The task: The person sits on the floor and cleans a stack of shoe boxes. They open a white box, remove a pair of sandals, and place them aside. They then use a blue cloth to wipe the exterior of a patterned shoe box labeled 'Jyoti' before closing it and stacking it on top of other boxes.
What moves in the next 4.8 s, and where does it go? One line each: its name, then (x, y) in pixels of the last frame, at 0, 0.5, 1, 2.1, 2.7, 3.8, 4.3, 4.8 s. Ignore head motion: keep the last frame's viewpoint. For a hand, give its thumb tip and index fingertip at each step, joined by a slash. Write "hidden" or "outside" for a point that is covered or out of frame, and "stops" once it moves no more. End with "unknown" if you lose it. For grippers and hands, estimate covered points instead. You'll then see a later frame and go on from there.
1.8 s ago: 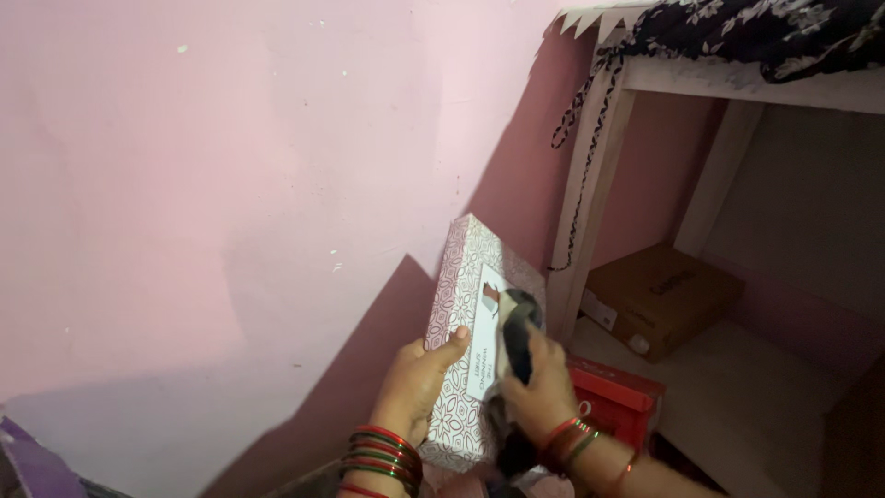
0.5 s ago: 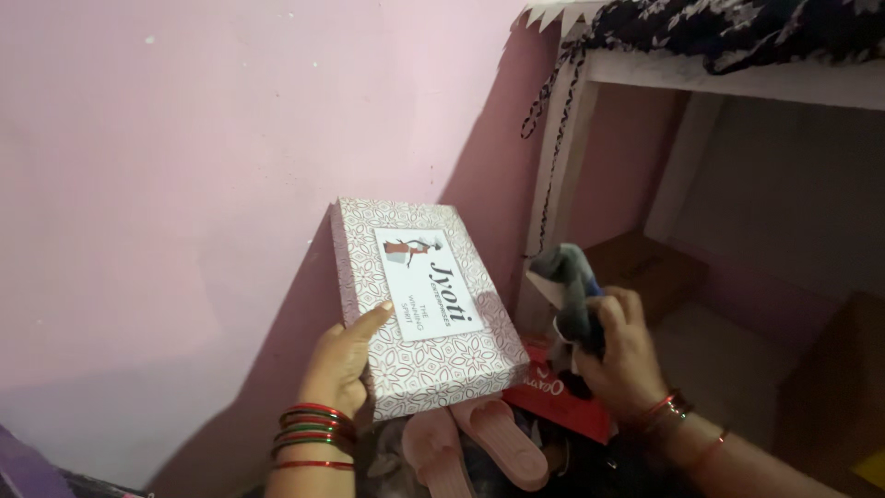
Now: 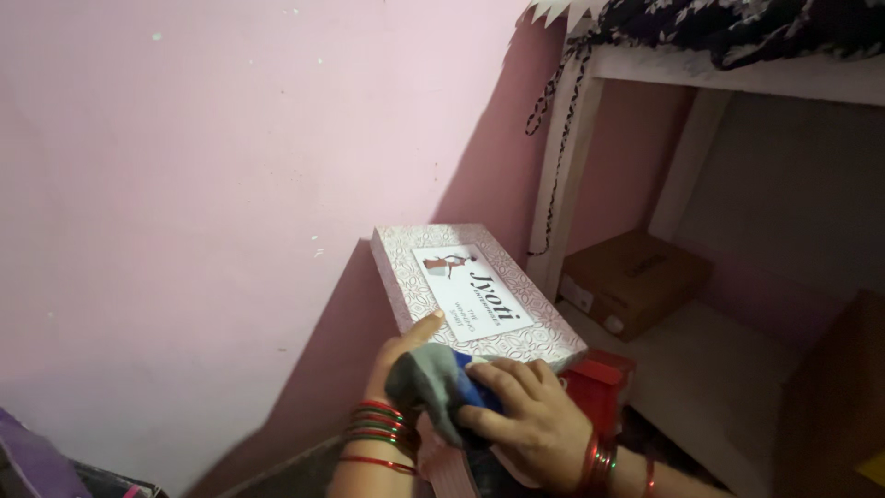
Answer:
patterned Jyoti shoe box lid: (470, 296) (449, 329) (481, 379) (431, 414) (410, 410) (421, 297) (415, 314) (421, 350)
blue, grey and black cloth: (445, 387) (570, 314) (536, 320) (395, 362) (522, 364) (472, 365) (520, 353) (469, 384)
left hand: (430, 319)/(453, 328) (405, 331)/(414, 334) (440, 361)/(454, 361) (415, 431)/(418, 403) (375, 423)/(391, 377) (418, 319)/(409, 310) (374, 315)/(374, 307) (427, 369)/(426, 364)
right hand: (489, 429)/(465, 405) (582, 363)/(575, 317) (547, 365)/(535, 328) (435, 398)/(401, 370) (512, 364)/(500, 339) (491, 401)/(476, 359) (549, 391)/(518, 363) (481, 366)/(468, 332)

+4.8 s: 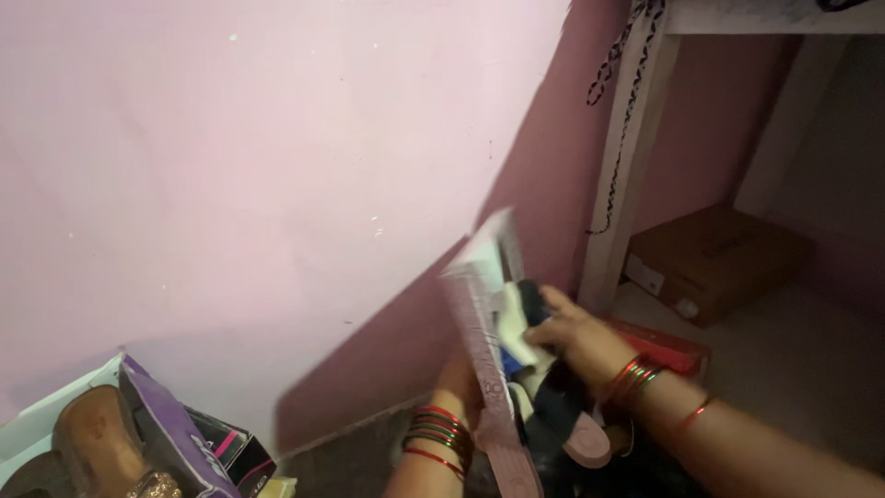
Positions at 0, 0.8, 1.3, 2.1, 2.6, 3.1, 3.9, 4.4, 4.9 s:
patterned Jyoti shoe box lid: (484, 318) (488, 375) (463, 356) (487, 300) (489, 296) (496, 294) (511, 298) (514, 276) (521, 279)
blue, grey and black cloth: (532, 353) (464, 358) (533, 333) outside stops
left hand: (490, 336)/(489, 331) (421, 341)/(454, 361) (398, 362)/(419, 342) (430, 357)/(431, 330) (449, 355)/(442, 327) (454, 353)/(448, 323) (451, 357)/(454, 331) (458, 341)/(459, 306) (458, 334)/(462, 310)
right hand: (545, 336)/(532, 301) (507, 400)/(457, 376) (544, 372)/(535, 330) (471, 423)/(477, 376) (487, 414)/(460, 349) (487, 414)/(469, 380) (466, 409)/(472, 374) (501, 398)/(493, 378) (489, 389)/(479, 365)

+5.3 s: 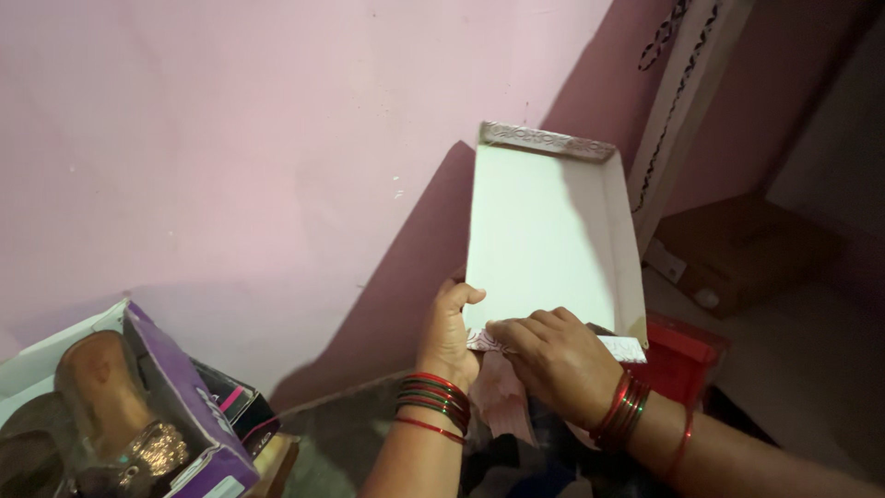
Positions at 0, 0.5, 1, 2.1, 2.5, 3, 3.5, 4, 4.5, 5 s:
patterned Jyoti shoe box lid: (553, 242) (527, 235) (543, 236) (518, 258) (453, 282) (308, 255) (141, 342) (70, 381) (81, 439) (130, 436)
purple Divya shoe box with sandals: (111, 412) (111, 412) (111, 412) (111, 412) (111, 412) (111, 412) (111, 412) (111, 412) outside outside
left hand: (476, 292)/(481, 267) (456, 287)/(457, 276) (470, 283)/(475, 260) (451, 288)/(456, 283) (358, 262)/(400, 264) (287, 285)/(268, 287) (31, 374)/outside outside outside (27, 481)/(97, 448)
right hand: (508, 354)/(492, 329) (557, 361)/(566, 298) (572, 365)/(571, 335) (507, 358)/(494, 325) (489, 330)/(471, 315) (431, 298)/(412, 280) (293, 312)/(280, 302) (194, 331)/(208, 335) (184, 384)/(209, 383) (239, 407)/(228, 414)

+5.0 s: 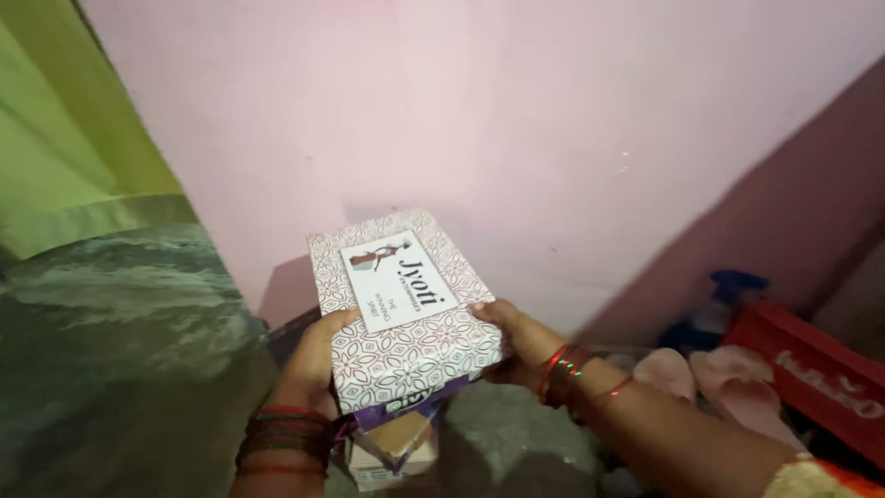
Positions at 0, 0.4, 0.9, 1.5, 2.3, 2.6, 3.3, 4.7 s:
patterned Jyoti shoe box lid: (404, 304) (583, 287) (833, 277) (884, 247) (872, 266) (862, 274) (866, 277) outside
purple Divya shoe box with sandals: (408, 398) (600, 398) (800, 380) (841, 347) (831, 356) (829, 362) (832, 367) (860, 386)
left hand: (354, 310)/(382, 308) (514, 289)/(522, 281) (704, 237)/(731, 250) (750, 234)/(750, 258) (750, 261)/(745, 279) (750, 263)/(743, 283) (751, 265)/(755, 289) (787, 269)/(784, 302)
right hand: (475, 306)/(459, 314) (676, 337)/(628, 318) outside/(874, 322) outside outside outside outside outside

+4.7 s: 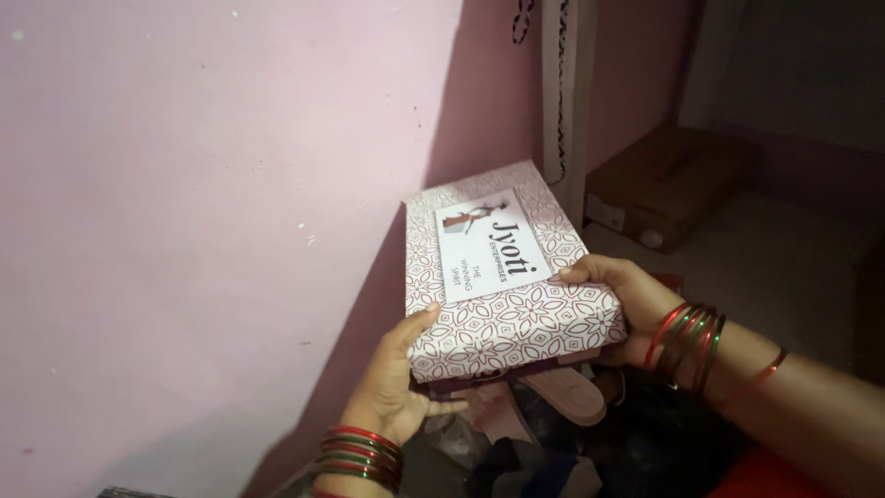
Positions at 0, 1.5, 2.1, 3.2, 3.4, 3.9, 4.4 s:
patterned Jyoti shoe box lid: (503, 270) (478, 309) (449, 340) (489, 335) (479, 318) (480, 319) (489, 315)
blue, grey and black cloth: (532, 470) (508, 472) outside (476, 245) (417, 293) (415, 284) (429, 279)
purple Divya shoe box with sandals: (512, 373) (384, 301) (350, 312) (400, 289) hidden hidden hidden
left hand: (430, 303)/(454, 318) (428, 328)/(395, 307) (402, 363)/(370, 335) (447, 353)/(417, 312) (436, 344)/(435, 325) (438, 347)/(432, 310) (445, 345)/(446, 324)
right hand: (565, 273)/(540, 289) (614, 338)/(606, 312) (588, 364)/(578, 337) (469, 293)/(469, 251) (447, 346)/(421, 304) (448, 325)/(422, 295) (454, 318)/(435, 291)

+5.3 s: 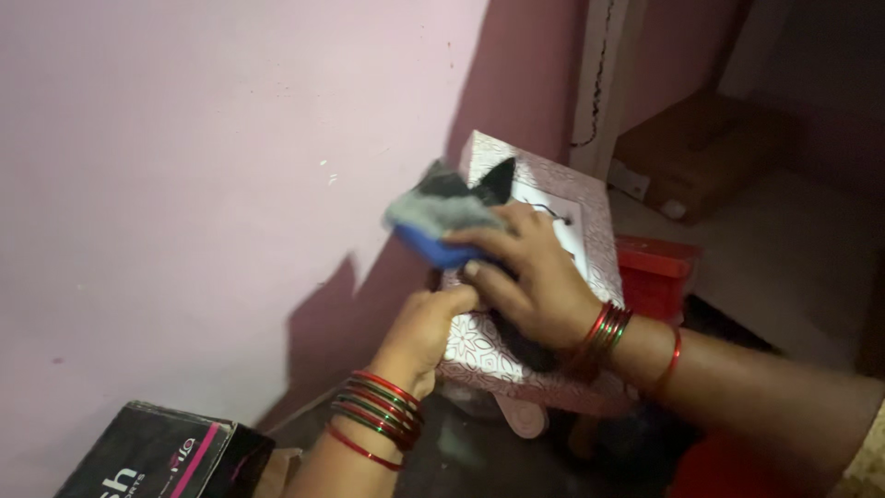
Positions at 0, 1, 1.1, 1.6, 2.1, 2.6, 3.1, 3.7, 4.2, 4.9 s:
patterned Jyoti shoe box lid: (528, 270) (539, 262) (539, 261) (555, 267) (560, 284) (560, 280) (552, 281) (547, 278) (592, 230) (576, 233)
blue, grey and black cloth: (456, 224) (469, 221) (468, 224) (485, 218) (530, 199) (553, 188) (540, 190) (530, 182) (592, 92) (535, 120)
purple Divya shoe box with sandals: hidden hidden hidden hidden hidden hidden hidden hidden (494, 175) (473, 205)
left hand: (483, 295)/(481, 279) (488, 287)/(482, 271) (487, 281)/(484, 268) (504, 280)/(507, 277) (513, 288)/(496, 253) (509, 279)/(490, 250) (501, 281)/(491, 248) (497, 280)/(495, 244) (526, 271)/(486, 206) (514, 269)/(483, 212)
right hand: (484, 262)/(466, 234) (499, 265)/(480, 230) (497, 268)/(475, 234) (505, 268)/(485, 235) (529, 239)/(516, 208) (547, 224)/(541, 196) (536, 230)/(526, 202) (537, 214)/(521, 191) (571, 139)/(569, 103) (551, 165)/(530, 137)

